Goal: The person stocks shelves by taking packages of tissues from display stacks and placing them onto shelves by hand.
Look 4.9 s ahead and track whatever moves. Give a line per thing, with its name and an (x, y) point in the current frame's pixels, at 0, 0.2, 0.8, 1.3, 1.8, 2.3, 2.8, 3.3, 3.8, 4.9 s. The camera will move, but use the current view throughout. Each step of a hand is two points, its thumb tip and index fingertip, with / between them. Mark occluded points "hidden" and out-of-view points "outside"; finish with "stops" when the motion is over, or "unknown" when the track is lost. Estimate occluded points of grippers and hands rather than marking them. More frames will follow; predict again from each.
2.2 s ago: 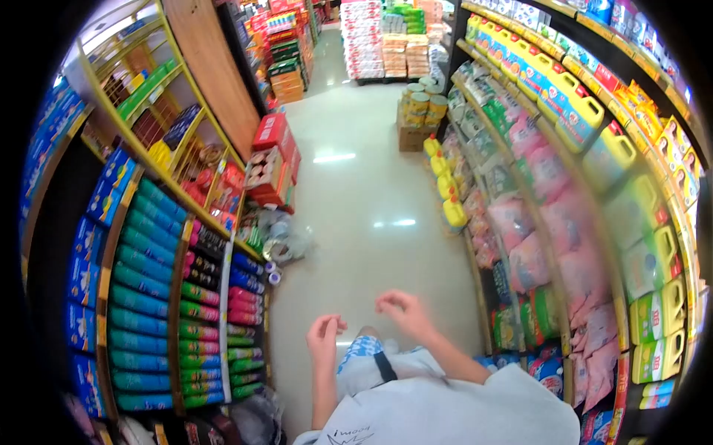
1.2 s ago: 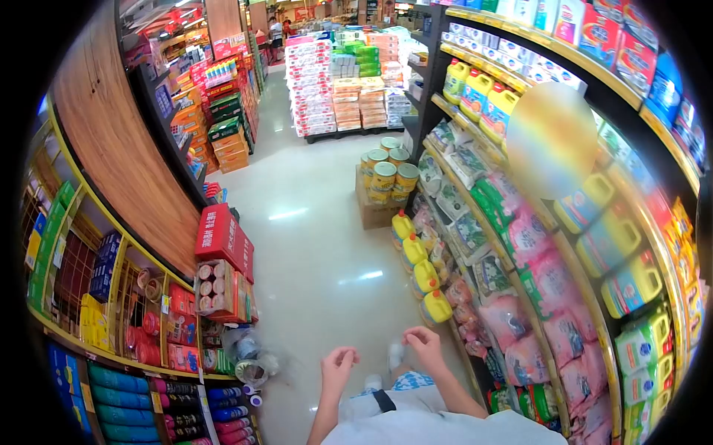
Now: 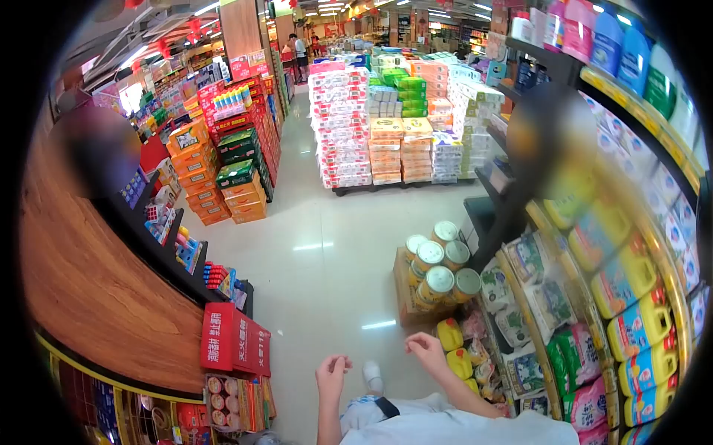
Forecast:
left hand: (341, 359)/(346, 358) (323, 308)/(331, 310) (291, 256)/(299, 269) (287, 181)/(294, 182) (282, 157)/(288, 158) (285, 142)/(288, 140) (285, 125)/(288, 126) (297, 103)/(302, 106) (300, 79)/(304, 81) (306, 74)/(304, 72)
right hand: (410, 343)/(407, 343) (380, 292)/(377, 292) (348, 239)/(343, 248) (332, 177)/(327, 183) (330, 149)/(326, 149) (324, 141)/(322, 139) (324, 123)/(322, 123) (338, 99)/(335, 103) (342, 74)/(340, 76) (333, 74)/(339, 70)

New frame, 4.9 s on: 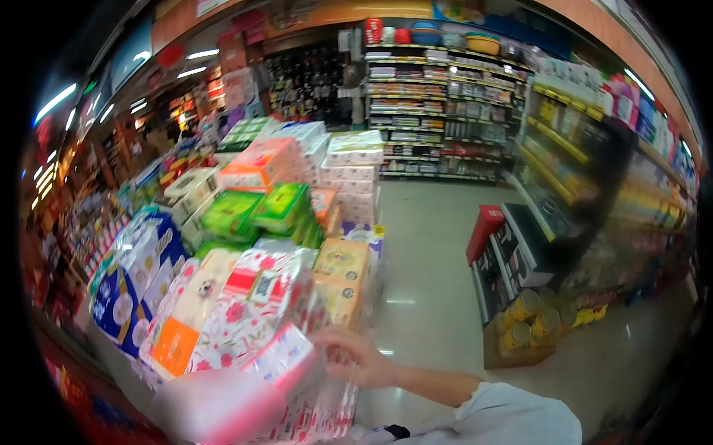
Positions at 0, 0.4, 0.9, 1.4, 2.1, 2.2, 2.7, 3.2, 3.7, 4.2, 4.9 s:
long pink pack of pocket tissues: (258, 384) (451, 330) (582, 351) (626, 352) (640, 329) (642, 327) (659, 311) (666, 312) (675, 298) (680, 298) (683, 298)
left hand: outside/(184, 440) (391, 369)/(374, 351) (563, 333)/(562, 322) (614, 322)/(614, 319) (632, 303)/(631, 300) (634, 301)/(633, 297) (652, 290)/(653, 288) (658, 291)/(657, 293) (666, 282)/(665, 282) (675, 281)/(674, 280) (679, 282)/(679, 281)
right hand: (329, 371)/(314, 340) (520, 340)/(523, 319) (599, 386)/(607, 379) (629, 388)/(636, 386) (645, 358)/(650, 356) (647, 354)/(653, 352) (666, 334)/(670, 332) (669, 335)/(673, 332) (682, 316)/(683, 316) (686, 314)/(686, 316) (689, 311)/(688, 312)

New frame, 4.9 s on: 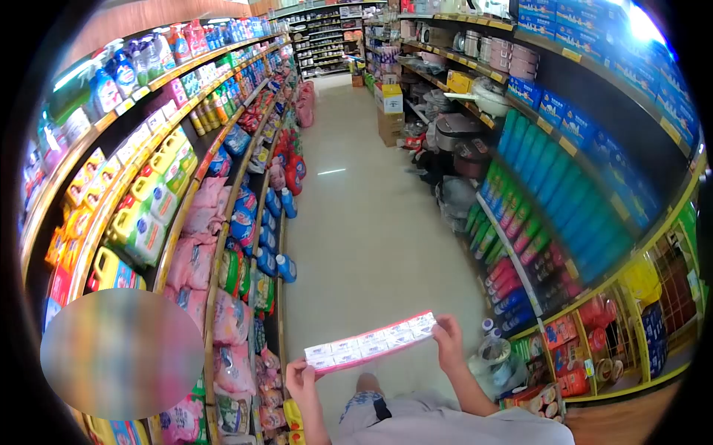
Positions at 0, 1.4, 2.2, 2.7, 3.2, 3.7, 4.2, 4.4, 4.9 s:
long pink pack of pocket tissues: (370, 344) (308, 155) (302, 120) (291, 121) (296, 107) (320, 97) (315, 86) (314, 83) (323, 81)
left hand: (311, 369)/(306, 366) (274, 173)/(271, 174) (276, 127)/(277, 129) (269, 132)/(269, 134) (274, 114)/(274, 116) (300, 101)/(298, 103) (297, 90)/(298, 92) (296, 88)/(297, 90) (307, 84)/(307, 86)
right hand: (433, 329)/(433, 322) (343, 143)/(345, 141) (328, 113)/(330, 114) (313, 110)/(315, 110) (316, 99)/(318, 100) (339, 93)/(342, 93) (331, 81)/(333, 82) (329, 78)/(331, 79) (337, 79)/(339, 79)

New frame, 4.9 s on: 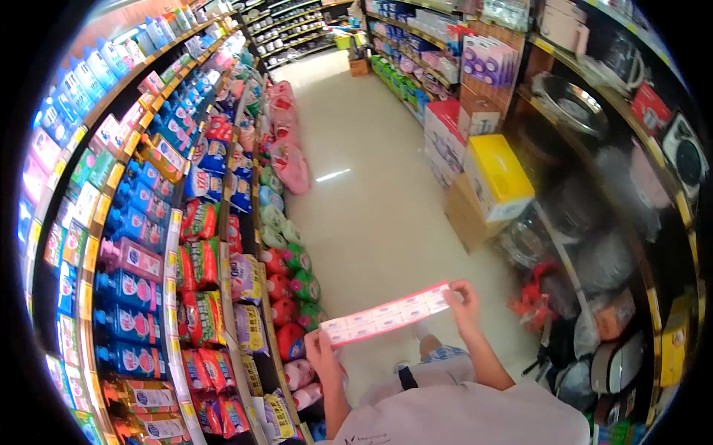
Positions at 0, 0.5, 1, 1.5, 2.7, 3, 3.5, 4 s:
long pink pack of pocket tissues: (385, 316) (416, 158) (361, 98) (335, 74) (306, 35) (303, 41) (290, 40) (279, 35)
left hand: (320, 335)/(323, 337) (351, 206)/(353, 212) (326, 145)/(329, 149) (310, 114)/(312, 117) (291, 62)/(293, 65) (288, 67)/(290, 69) (277, 61)/(279, 63) (270, 53)/(269, 55)
right hand: (443, 295)/(448, 293) (465, 177)/(466, 179) (414, 119)/(417, 120) (380, 92)/(384, 92) (332, 42)/(334, 42) (329, 48)/(331, 48) (311, 46)/(313, 47) (297, 42)/(295, 41)

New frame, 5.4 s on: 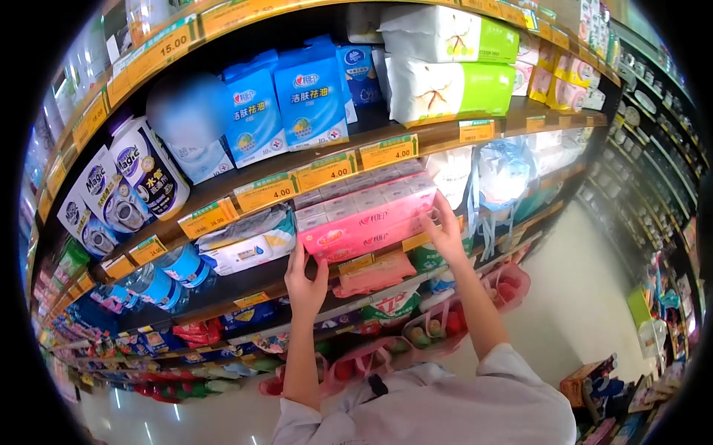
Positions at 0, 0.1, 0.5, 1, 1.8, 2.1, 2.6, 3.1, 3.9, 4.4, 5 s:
long pink pack of pocket tissues: (367, 216) (369, 214) (371, 213) (374, 211) (344, 257) (344, 257) hidden hidden hidden hidden hidden
left hand: (321, 261)/(300, 237) (325, 257)/(303, 232) (320, 246)/(307, 237) (320, 268)/(293, 258) outside outside outside outside unknown
right hand: (422, 219)/(432, 191) (423, 212)/(431, 189) (422, 210)/(430, 192) (427, 216)/(436, 191) outside outside outside outside unknown

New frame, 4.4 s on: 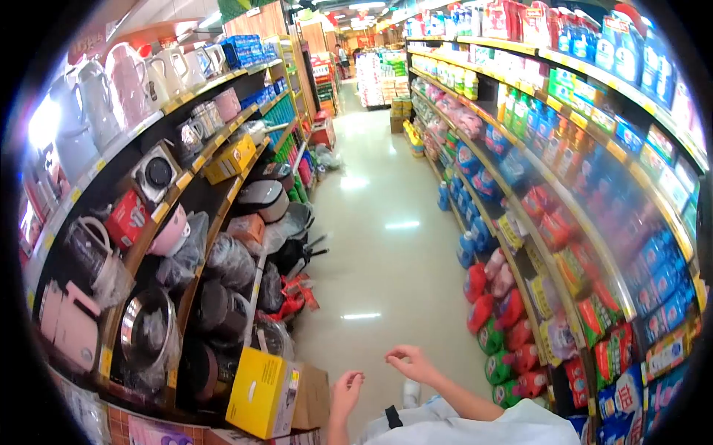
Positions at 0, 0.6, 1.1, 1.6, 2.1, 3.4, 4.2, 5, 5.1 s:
left hand: (358, 376)/(361, 374) (376, 284)/(378, 285) (365, 216)/(368, 218) (357, 181)/(360, 183) (362, 160)/(364, 161) (343, 125)/(345, 126) (367, 107)/(368, 109) (358, 102)/(357, 103) (355, 101)/(354, 102)
right hand: (388, 359)/(385, 355) (417, 276)/(415, 277) (391, 203)/(390, 206) (386, 168)/(385, 170) (382, 152)/(381, 154) (363, 116)/(363, 117) (385, 108)/(385, 109) (377, 95)/(377, 96) (375, 95)/(375, 96)

